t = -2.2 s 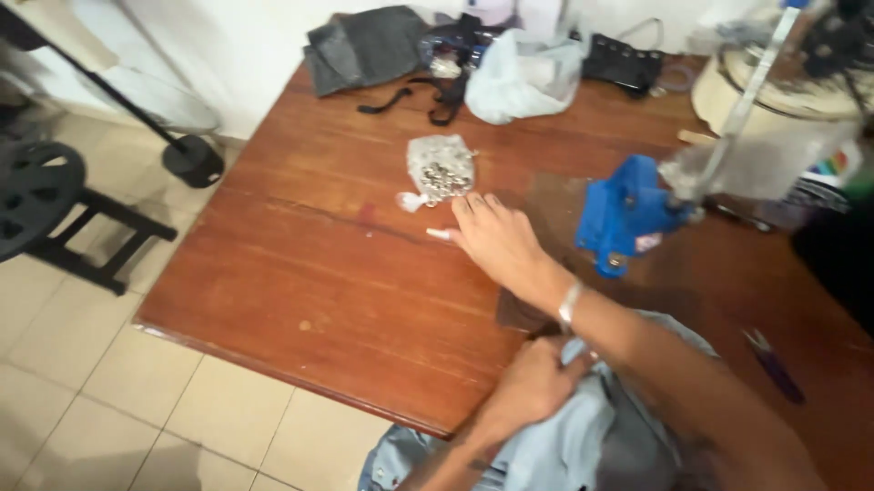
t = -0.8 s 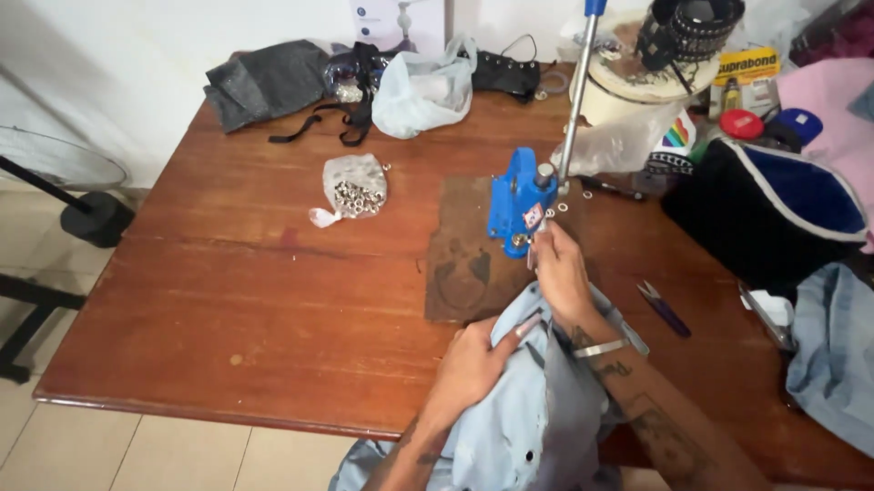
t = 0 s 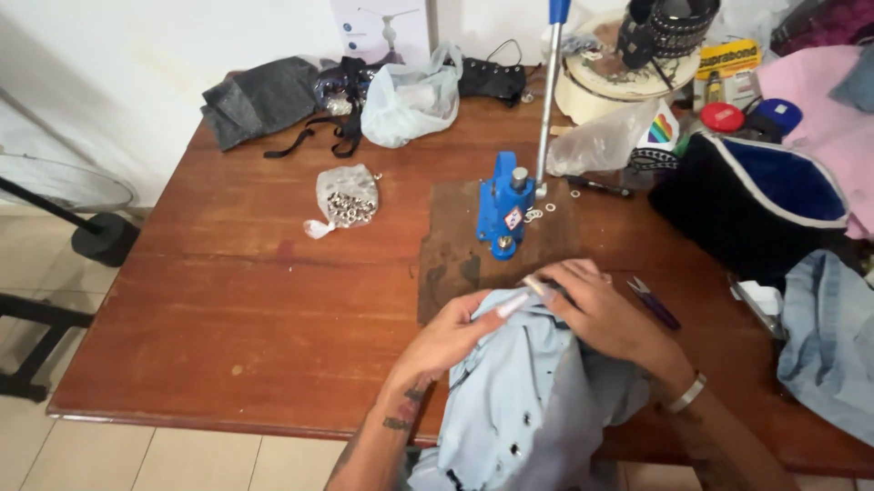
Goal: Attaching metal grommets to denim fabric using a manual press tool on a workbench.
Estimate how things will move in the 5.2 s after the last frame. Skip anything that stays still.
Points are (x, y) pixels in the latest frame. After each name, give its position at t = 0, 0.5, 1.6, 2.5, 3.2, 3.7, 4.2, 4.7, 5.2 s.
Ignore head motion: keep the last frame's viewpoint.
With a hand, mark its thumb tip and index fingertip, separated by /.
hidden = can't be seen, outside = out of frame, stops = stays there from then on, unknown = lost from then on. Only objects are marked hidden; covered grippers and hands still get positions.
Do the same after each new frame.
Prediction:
light blue denim garment: (526, 389) (564, 386) (539, 373) (518, 338) (506, 320) (504, 321) (499, 321) (502, 327) (504, 333)
left hand: (516, 309)/(517, 314) (516, 309)/(533, 319) (473, 313)/(454, 273) (452, 268)/(448, 257) (448, 199)/(445, 195) (456, 216)/(431, 192) (427, 347)/(407, 359) (456, 267)/(451, 272) (456, 239)/(451, 264)
right hand: (535, 288)/(530, 282) (589, 304)/(555, 309) (576, 315)/(577, 277) (550, 247)/(545, 238) (522, 178)/(524, 166) (562, 245)/(579, 213) (566, 303)/(604, 303) (538, 283)/(550, 287) (530, 259)/(540, 279)

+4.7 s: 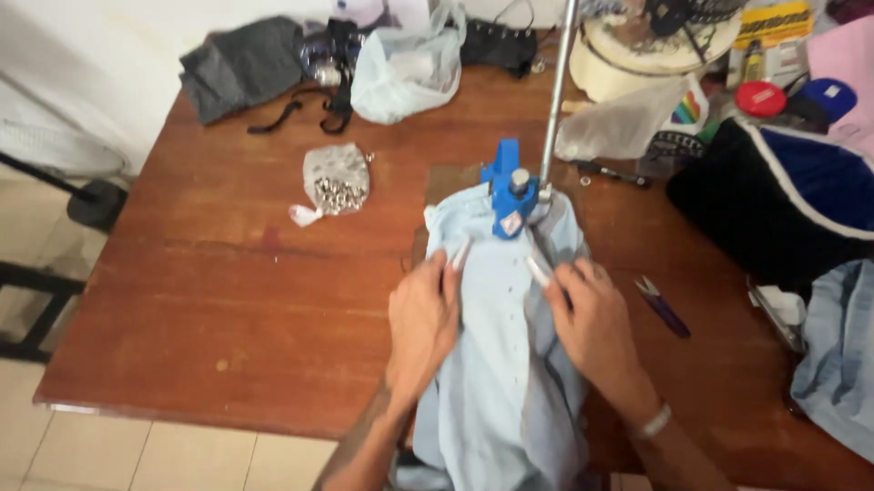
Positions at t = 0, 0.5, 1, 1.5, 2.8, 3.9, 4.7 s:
light blue denim garment: (503, 334) (504, 340) (505, 328) (493, 324) (478, 319) (488, 339) (480, 313)
left hand: (454, 269)/(449, 272) (455, 238)/(449, 265) (464, 191)/(452, 216) (479, 165)/(457, 185) (373, 260)/(364, 254) (454, 369)/(428, 367) (393, 184)/(391, 201)
right hand: (544, 287)/(557, 291) (537, 259)/(546, 280) (553, 199)/(570, 213) (557, 189)/(574, 182) (541, 235)/(526, 229) (538, 233)/(524, 246) (538, 210)/(536, 221)

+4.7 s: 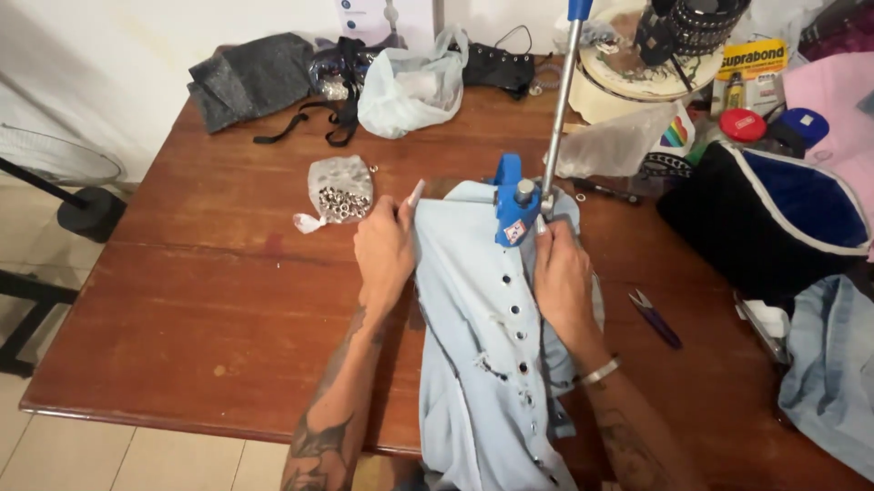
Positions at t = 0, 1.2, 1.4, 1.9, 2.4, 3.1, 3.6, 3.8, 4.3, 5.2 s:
light blue denim garment: (489, 327) (490, 339) (490, 336) (490, 331) (504, 323) (509, 329) (512, 331) (511, 331) (510, 344) (503, 337)
left hand: (408, 200)/(404, 216) (509, 260)/(504, 243) (502, 258)/(503, 244) (510, 263)/(507, 246) (513, 266)/(508, 249) (518, 270)/(514, 251) (517, 271)/(514, 252) (518, 270)/(515, 252) (511, 272)/(508, 253) (504, 265)/(504, 255)
right hand: (546, 229)/(544, 240) (532, 241)/(533, 248) (531, 241)/(532, 245) (538, 264)/(543, 235) (595, 239)/(587, 222) (603, 265)/(594, 236) (592, 227)/(585, 207) (591, 233)/(585, 214) (642, 346)/(636, 314) (593, 488)/(582, 447)

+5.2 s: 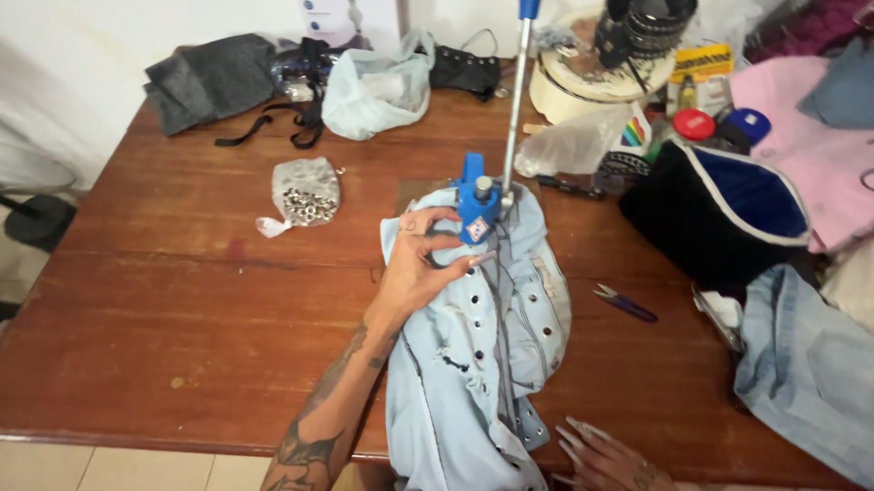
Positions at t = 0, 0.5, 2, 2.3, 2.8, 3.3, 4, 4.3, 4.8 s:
light blue denim garment: (471, 334) (457, 335) (459, 336) (461, 334) (463, 336) (467, 327) (465, 346) (462, 372) (445, 329)
blue grommet press with metal lever: (478, 199) (478, 199) (478, 199) (478, 199) (478, 199) (478, 199) (483, 211) (485, 203) (480, 219)
left hand: (471, 262)/(470, 252) (477, 265)/(471, 246) (474, 267)/(475, 247) (475, 267)/(474, 249) (466, 276)/(470, 243) (429, 262)/(448, 231) outside/(584, 58) (594, 287)/(551, 357) (564, 381)/(523, 393)
right hand: (568, 483)/(556, 443) (503, 252)/(505, 247) (472, 270)/(476, 245) (464, 257)/(467, 242) (467, 255)/(473, 243) (466, 256)/(475, 245) (466, 259)/(472, 245) (466, 259)/(471, 244) (476, 266)/(481, 250)

